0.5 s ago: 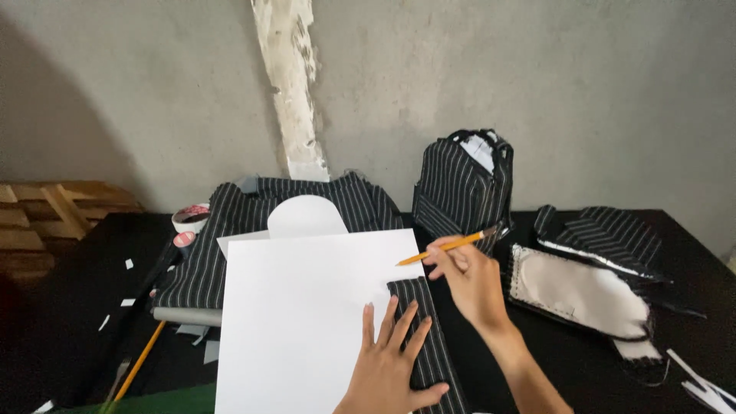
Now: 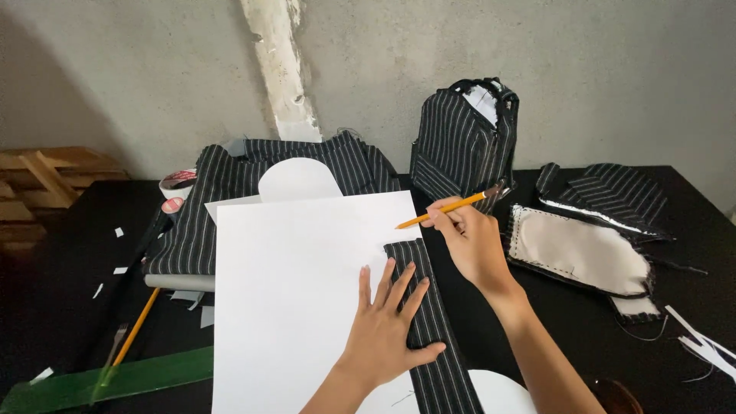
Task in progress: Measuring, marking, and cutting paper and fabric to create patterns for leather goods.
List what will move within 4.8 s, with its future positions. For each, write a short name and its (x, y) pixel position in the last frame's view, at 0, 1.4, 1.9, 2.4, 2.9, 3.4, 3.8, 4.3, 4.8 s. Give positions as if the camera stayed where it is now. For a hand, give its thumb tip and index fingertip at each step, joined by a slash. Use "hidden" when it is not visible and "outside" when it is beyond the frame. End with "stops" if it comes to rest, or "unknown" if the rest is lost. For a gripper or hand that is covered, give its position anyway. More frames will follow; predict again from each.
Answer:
yellow pencil: (449, 208) (410, 232) (408, 234) (471, 199) (456, 296) (479, 290) (677, 235) (505, 335) (474, 357)
long pinstriped fabric strip: (430, 328) (430, 335) (429, 336) (427, 333) (423, 330) (453, 340) (651, 318) (661, 341) (661, 341)
large white paper sheet: (316, 308) (316, 308) (316, 308) (316, 308) (316, 308) (316, 308) (316, 308) (355, 351) (392, 358)
left hand: (446, 346)/(428, 281) (446, 345)/(424, 280) (446, 346)/(423, 281) (444, 346)/(430, 284) (354, 288)/(362, 275) (356, 288)/(366, 275) (242, 238)/(242, 221) (263, 352)/(245, 309) (209, 362)/(208, 335)
right hand: (433, 211)/(426, 215) (402, 238)/(399, 245) (402, 241)/(398, 250) (438, 223)/(438, 205) (402, 342)/(444, 311) (431, 323)/(468, 294) (585, 265)/(639, 249) (461, 353)/(488, 347) (441, 382)/(455, 358)

